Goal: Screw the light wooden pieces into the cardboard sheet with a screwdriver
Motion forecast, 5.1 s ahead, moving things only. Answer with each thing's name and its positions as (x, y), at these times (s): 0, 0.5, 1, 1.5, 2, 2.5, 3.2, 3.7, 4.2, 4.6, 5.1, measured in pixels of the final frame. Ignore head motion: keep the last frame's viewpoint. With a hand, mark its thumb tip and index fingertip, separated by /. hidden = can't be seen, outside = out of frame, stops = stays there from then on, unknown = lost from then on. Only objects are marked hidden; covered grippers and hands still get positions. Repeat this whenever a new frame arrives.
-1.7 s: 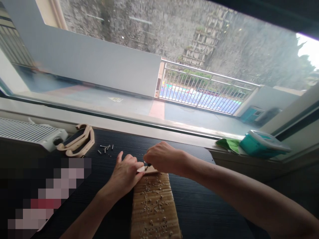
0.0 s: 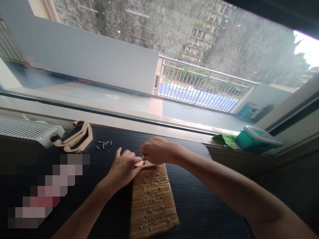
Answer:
left hand: (141, 165)/(139, 168) (142, 165)/(138, 169) (142, 165)/(138, 170) (142, 165)/(137, 170) (141, 165)/(138, 171) (141, 166)/(137, 171) (143, 185)/(150, 181) (143, 190)/(151, 184) (142, 191)/(150, 187) stops
right hand: (148, 156)/(148, 159) (151, 155)/(148, 156) (148, 155)/(150, 156) (149, 156)/(147, 159) (150, 156)/(146, 157) (144, 155)/(149, 156) (153, 151)/(157, 156) (150, 151)/(154, 156) (144, 155)/(146, 158) (146, 154)/(144, 157) (143, 156)/(144, 156)

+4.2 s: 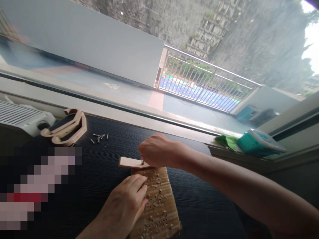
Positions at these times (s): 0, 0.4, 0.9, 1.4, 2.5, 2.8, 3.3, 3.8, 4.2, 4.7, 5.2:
small black-handled screwdriver: (143, 160) (143, 157) (143, 158) (141, 160) (144, 160) (143, 157) (144, 160) (148, 159) (160, 151) (166, 158) (165, 157)
left hand: (141, 195)/(149, 190) (141, 197)/(148, 192) (142, 196)/(149, 191) (141, 195)/(148, 191) (140, 168)/(132, 173) (140, 169)/(133, 173) (140, 169)/(133, 174) (140, 169)/(134, 174) (139, 169)/(140, 158) (153, 232)/(165, 205) (152, 230)/(165, 203)
right hand: (145, 156)/(147, 159) (148, 155)/(145, 158) (145, 157)/(146, 156) (146, 156)/(144, 161) (145, 157)/(147, 159) (146, 160)/(143, 155) (142, 156)/(148, 156) (152, 158)/(150, 159) (163, 156)/(165, 156) (162, 166)/(162, 155) (164, 163)/(162, 156)

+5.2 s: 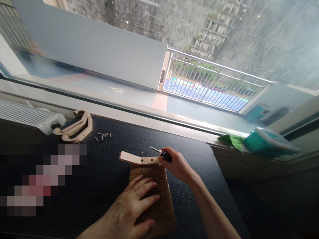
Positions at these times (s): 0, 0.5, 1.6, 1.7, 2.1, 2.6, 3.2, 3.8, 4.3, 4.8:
small black-handled screwdriver: (162, 153) (164, 150) (140, 156) (141, 154) (142, 152) (140, 153) (141, 153) (139, 155) stops
left hand: (147, 222)/(160, 197) (139, 185)/(144, 168) (138, 161)/(134, 166) (138, 161)/(133, 168) (138, 163)/(133, 168) (139, 162)/(132, 168) (138, 162)/(133, 168) (138, 163)/(133, 170) (135, 164)/(132, 166) (134, 164)/(127, 170)
right hand: (161, 159)/(160, 153) (168, 154)/(164, 151) (144, 155)/(142, 157) (144, 154)/(142, 156) (145, 154)/(141, 152) (137, 152)/(144, 152) (144, 153)/(146, 156) (143, 155)/(144, 157) (138, 155)/(143, 155) (145, 155)/(143, 158)

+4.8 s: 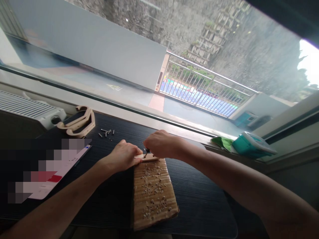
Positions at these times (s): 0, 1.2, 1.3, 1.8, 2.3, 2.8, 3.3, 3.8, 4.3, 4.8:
right hand: (153, 149)/(151, 152) (148, 150)/(150, 148) (150, 151)/(148, 148) (152, 149)/(152, 151) (152, 151)/(149, 153) (146, 147)/(151, 148) (151, 150)/(149, 154) (147, 151)/(150, 148) stops

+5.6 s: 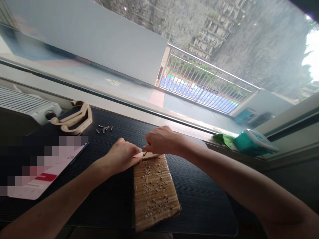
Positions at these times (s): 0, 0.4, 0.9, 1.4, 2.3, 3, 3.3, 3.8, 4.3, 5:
small black-handled screwdriver: (148, 151) (146, 153) (147, 147) (147, 149) (147, 150) (146, 151) (150, 148) (180, 147) (170, 157) (175, 172)
perforated brown cardboard sheet: (155, 189) (155, 189) (155, 189) (155, 189) (155, 189) (155, 189) (155, 189) (155, 189) (148, 193) (149, 198)
left hand: (142, 156)/(135, 162) (141, 156)/(134, 161) (142, 157)/(135, 162) (141, 156)/(133, 161) (141, 156)/(134, 162) (141, 156)/(134, 161) (142, 156)/(135, 163) (132, 164)/(125, 153) (142, 167)/(136, 154) (147, 171)/(143, 163)
right hand: (146, 148)/(151, 146) (150, 150)/(147, 153) (146, 153)/(148, 146) (152, 147)/(151, 150) (150, 148)/(152, 151) (153, 150)/(153, 155) (150, 146)/(157, 149) (173, 153)/(172, 147) (164, 155)/(165, 152) (167, 168)/(169, 156)

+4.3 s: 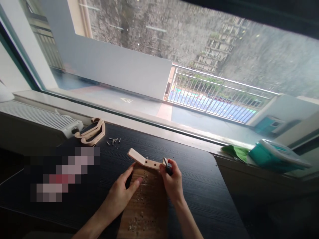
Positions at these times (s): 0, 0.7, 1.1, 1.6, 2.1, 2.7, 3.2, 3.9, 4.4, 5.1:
small black-handled screwdriver: (167, 167) (168, 180) (168, 187) (164, 174) (164, 160) (144, 156) (141, 155) (140, 150) (140, 151) (140, 153)
light wooden hook: (147, 163) (140, 169) (140, 170) (142, 164) (141, 162) (138, 162) stops
left hand: (140, 176)/(137, 164) (142, 177)/(141, 171) (141, 177)/(141, 168) (142, 170)/(140, 166) (126, 160)/(120, 145) (137, 162)/(135, 166) (136, 161)/(133, 167) (136, 162)/(132, 167) (136, 162)/(132, 168) (135, 164)/(127, 167)
right hand: (162, 164)/(164, 162) (162, 176)/(164, 164) (164, 183)/(166, 167) (161, 174)/(165, 160) (166, 163)/(161, 159) (148, 154)/(147, 158) (140, 153)/(143, 155) (142, 152)/(141, 150) (141, 151)/(142, 151) (144, 153)/(141, 155)

